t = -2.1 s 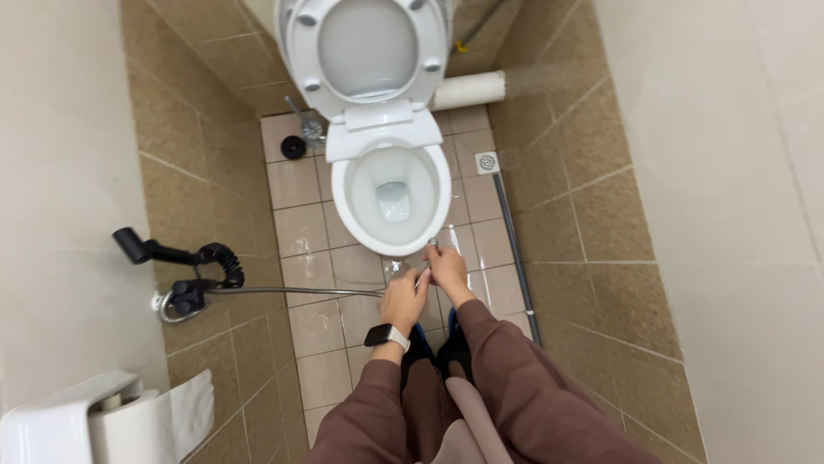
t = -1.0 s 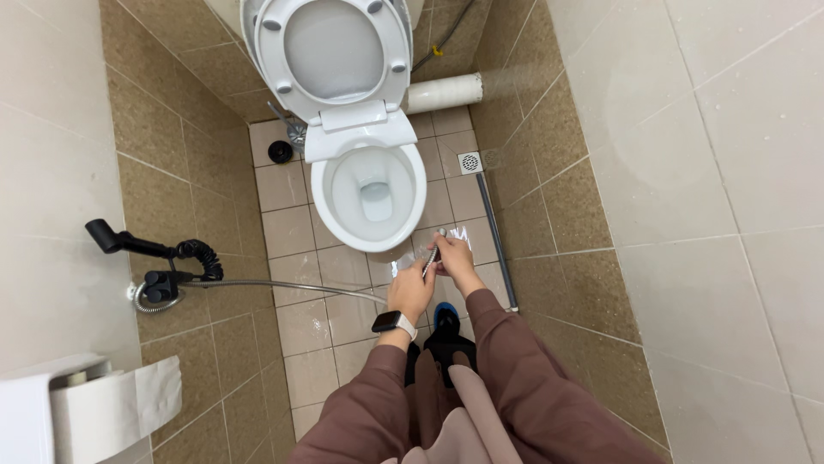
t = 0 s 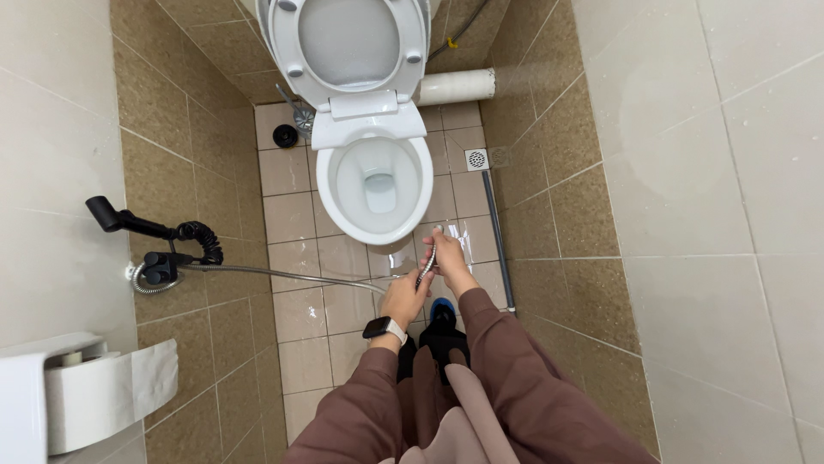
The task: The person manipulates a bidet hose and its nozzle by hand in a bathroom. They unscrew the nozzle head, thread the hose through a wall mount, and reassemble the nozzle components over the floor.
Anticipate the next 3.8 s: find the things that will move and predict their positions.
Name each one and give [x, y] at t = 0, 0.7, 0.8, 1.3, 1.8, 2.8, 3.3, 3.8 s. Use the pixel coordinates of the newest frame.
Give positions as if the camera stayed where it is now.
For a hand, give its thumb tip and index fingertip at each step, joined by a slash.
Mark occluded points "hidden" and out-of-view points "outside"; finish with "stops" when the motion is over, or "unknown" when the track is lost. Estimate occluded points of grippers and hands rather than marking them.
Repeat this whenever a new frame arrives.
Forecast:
flexible metal bidet hose: [322, 280] [305, 272] [296, 276] [291, 270] [303, 262] [248, 300] [345, 228] [347, 206]
left hand: [430, 273]/[425, 282] [215, 289]/[196, 296] [193, 290]/[170, 304] [186, 270]/[173, 290] [185, 274]/[172, 294] [211, 290]/[199, 296] [183, 281]/[167, 303] [217, 236]/[209, 249]
right hand: [436, 230]/[425, 242] [371, 221]/[368, 238] [354, 221]/[354, 238] [349, 214]/[351, 232] [376, 216]/[374, 233] [239, 228]/[246, 247] [471, 105]/[466, 123] [493, 95]/[488, 111]

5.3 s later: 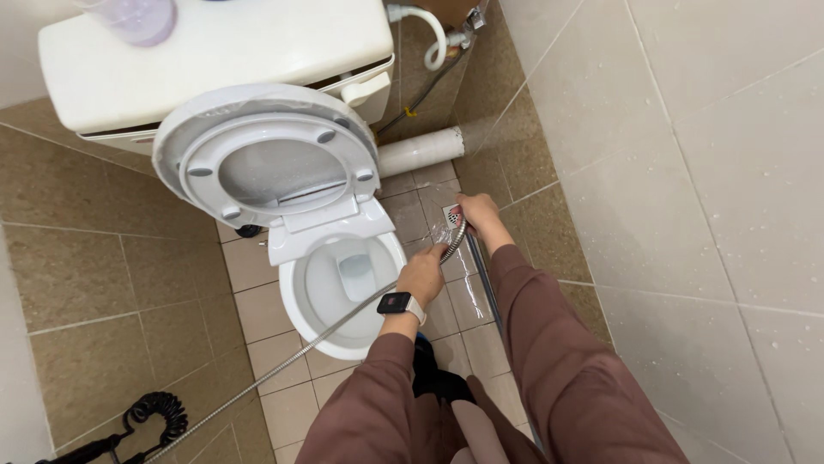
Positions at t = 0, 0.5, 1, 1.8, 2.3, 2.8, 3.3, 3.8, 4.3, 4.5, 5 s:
flexible metal bidet hose: [328, 333] [337, 337] [322, 328] [252, 412] [229, 435] [233, 440] [243, 435] [241, 421] [235, 440] [224, 438] [221, 460]
left hand: [433, 264]/[446, 247] [440, 273]/[450, 250] [439, 279]/[447, 256] outside outside [158, 462]/outside [152, 463]/outside outside [264, 352]/[259, 340] [238, 371]/[222, 361] outside
right hand: [458, 195]/[454, 212] [467, 193]/[464, 209] [462, 200]/[461, 215] [250, 303]/[262, 317] [208, 354]/[226, 365] [215, 357]/[232, 370] [241, 338]/[254, 354] [276, 318]/[285, 335] [283, 309]/[291, 327] [289, 306]/[295, 323] [205, 389]/[222, 402]

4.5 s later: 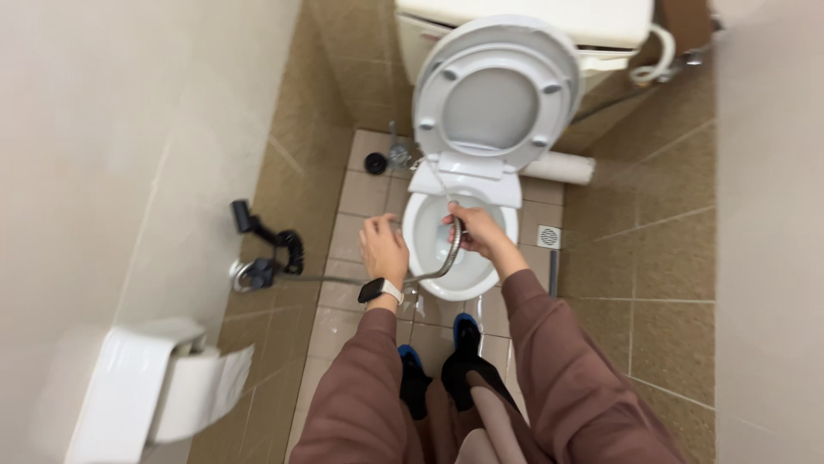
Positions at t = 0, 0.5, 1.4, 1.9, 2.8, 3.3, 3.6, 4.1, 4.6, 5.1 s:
flexible metal bidet hose: [354, 282] [337, 301] [332, 288] [375, 304] [447, 256] [461, 196] [463, 218] [470, 184] [477, 194] [471, 203]
left hand: [398, 232]/[391, 219] [280, 290]/[256, 279] [275, 283]/[261, 278] [466, 270]/[464, 280] [613, 165]/[600, 169] [633, 116]/[619, 114] [647, 105]/[632, 108] [667, 91]/[649, 94] [667, 92]/[650, 93] [633, 109]/[618, 110]
right hand: [453, 205]/[447, 223] [355, 240]/[359, 258] [353, 239]/[358, 255] [496, 212]/[489, 226] [624, 155]/[623, 169] [639, 120]/[634, 138] [643, 114]/[627, 128] [640, 114]/[658, 119] [649, 108]/[654, 94] [640, 120]/[647, 109]

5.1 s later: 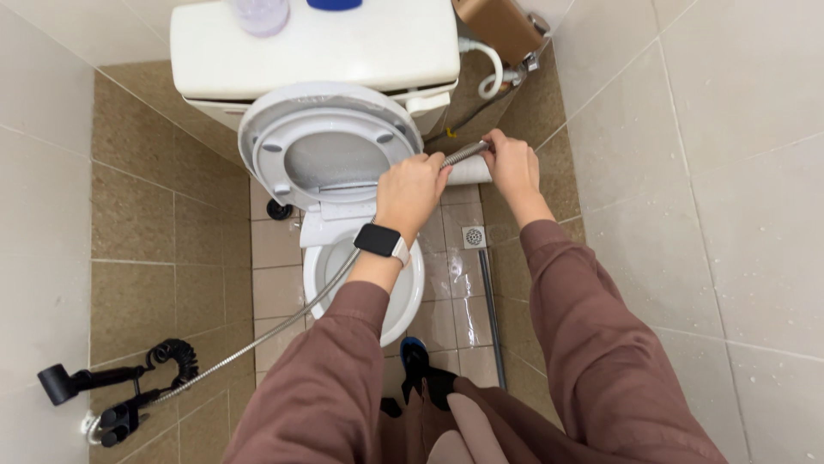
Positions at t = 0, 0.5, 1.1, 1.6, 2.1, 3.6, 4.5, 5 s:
left hand: [449, 168]/[437, 170] [461, 173]/[450, 174] [454, 182]/[442, 184] [449, 197]/[437, 200] [462, 203]/[450, 205] [465, 208]/[452, 211] [460, 203]/[448, 206] [459, 204]/[447, 206]
right hand: [483, 153]/[487, 140] [497, 148]/[502, 137] [481, 172]/[486, 164] [478, 184]/[482, 175] [493, 189]/[496, 180] [495, 199]/[496, 189] [492, 189]/[494, 179] [491, 191]/[493, 182]

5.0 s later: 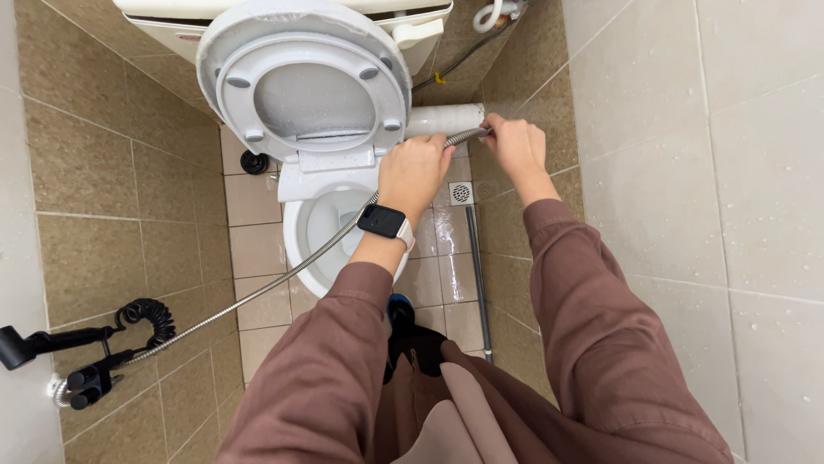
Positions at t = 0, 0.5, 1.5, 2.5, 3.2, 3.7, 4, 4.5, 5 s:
left hand: [452, 149]/[439, 152] [449, 151]/[435, 155] [452, 150]/[438, 154] [465, 156]/[451, 160] [463, 158]/[448, 161] [454, 160]/[440, 164] [453, 160]/[438, 163] [457, 164]/[444, 166] [451, 168]/[438, 170]
right hand: [484, 137]/[486, 127] [483, 144]/[483, 129] [487, 142]/[489, 131] [505, 141]/[505, 135] [489, 150]/[491, 140] [477, 152]/[481, 141] [476, 146]/[479, 134] [484, 147]/[487, 136] [477, 152]/[480, 141]

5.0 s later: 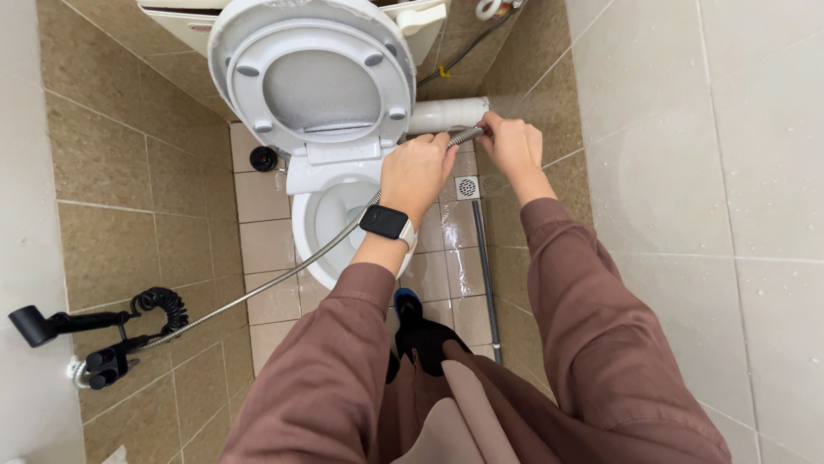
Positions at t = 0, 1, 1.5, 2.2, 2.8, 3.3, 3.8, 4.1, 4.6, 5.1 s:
flexible metal bidet hose: [314, 258] [308, 259] [299, 274] [290, 319] [321, 353] [338, 386] [339, 412] [349, 429] [347, 440] [314, 427]
left hand: [454, 148]/[441, 151] [445, 152]/[431, 157] [443, 163]/[429, 166] [444, 314]/[434, 310] [486, 402]/[476, 395] [511, 435]/[497, 427] [518, 445]/[503, 437] [531, 456]/[514, 448] [525, 459]/[510, 450] [468, 435]/[458, 429]
right hand: [481, 137]/[484, 126] [477, 138]/[479, 129] [468, 148]/[471, 136] [471, 259]/[475, 251] [508, 334]/[506, 331] [514, 352]/[513, 360] [510, 324]/[515, 326] [529, 335]/[534, 338] [533, 341]/[539, 341] [478, 327]/[487, 324]

